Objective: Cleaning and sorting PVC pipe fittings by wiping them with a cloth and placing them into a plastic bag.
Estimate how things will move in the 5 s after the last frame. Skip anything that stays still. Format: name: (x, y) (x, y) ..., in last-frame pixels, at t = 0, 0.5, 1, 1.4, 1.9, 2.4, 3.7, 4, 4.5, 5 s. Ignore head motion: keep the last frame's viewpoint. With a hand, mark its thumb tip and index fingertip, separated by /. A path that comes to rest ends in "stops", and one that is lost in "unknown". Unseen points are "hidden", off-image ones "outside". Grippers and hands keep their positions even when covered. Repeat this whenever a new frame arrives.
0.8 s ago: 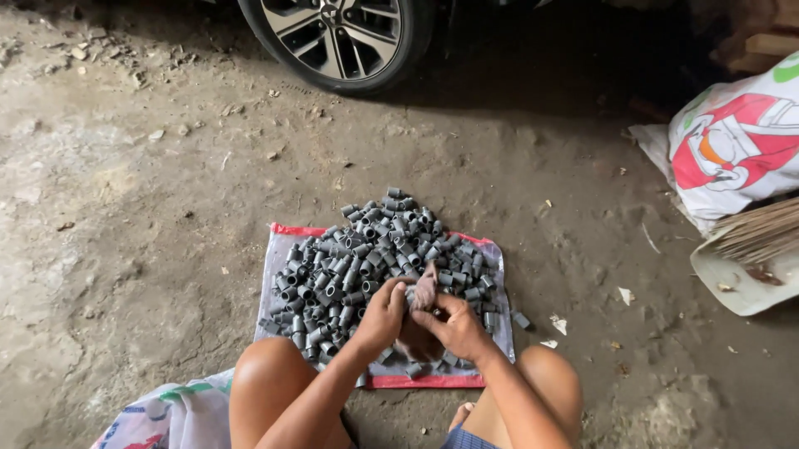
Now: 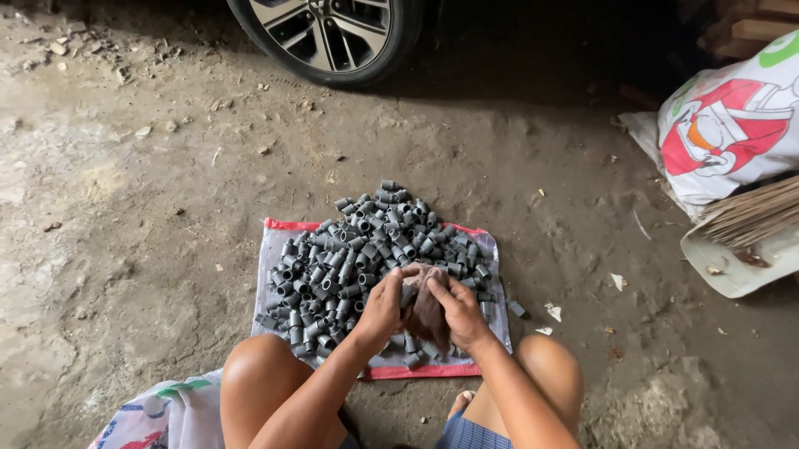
brown wiping cloth: (428, 312) (440, 306) (452, 316) (433, 310) (429, 282) (441, 276) (434, 275) (431, 287) (427, 304) (429, 313)
gray PVC pipe fitting: (408, 293) (372, 260) (334, 225) hidden hidden hidden hidden hidden hidden hidden
gray PVC pipe fitting: hidden hidden hidden (427, 267) (425, 242) (418, 248) (423, 253) (421, 260) (424, 261) (395, 252)
left hand: (401, 264)/(421, 269) (385, 245)/(391, 232) (354, 203)/(361, 215) (345, 198)/(353, 214) (421, 244)/(416, 237) (414, 252)/(417, 246) (410, 246)/(409, 264) (406, 247)/(407, 266) (396, 243)/(416, 270) (414, 258)/(422, 263)
right hand: (417, 279)/(418, 291) (472, 254)/(468, 259) (446, 281)/(460, 280) (423, 275)/(433, 270) (422, 260)/(425, 254) (463, 239)/(451, 225) (444, 238)/(424, 242) (433, 261)/(420, 252) (424, 263)/(420, 255) (416, 297)/(415, 267)

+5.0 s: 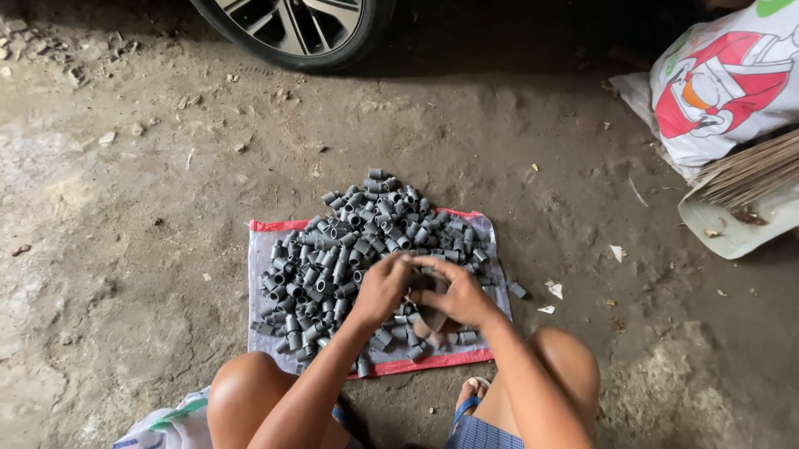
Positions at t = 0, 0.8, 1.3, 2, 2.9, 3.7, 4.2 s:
brown wiping cloth: (429, 314) (451, 311) (454, 289) (447, 280) (438, 330) (434, 317) (433, 334)
gray PVC pipe fitting: (388, 254) (334, 244) hidden hidden hidden hidden hidden
gray PVC pipe fitting: hidden (439, 280) (427, 261) (410, 277) (422, 281) (433, 274) (418, 288)
left hand: (409, 258)/(417, 260) (326, 220)/(337, 223) (416, 269)/(402, 249) (405, 271)/(400, 278) (421, 298)/(415, 300) (424, 280)/(408, 284) (435, 299)/(415, 291)
right hand: (414, 299)/(410, 266) (440, 279)/(447, 272) (445, 265)/(446, 264) (463, 273)/(453, 236) (436, 274)/(425, 283) (432, 283)/(422, 270) (417, 303)/(411, 278)

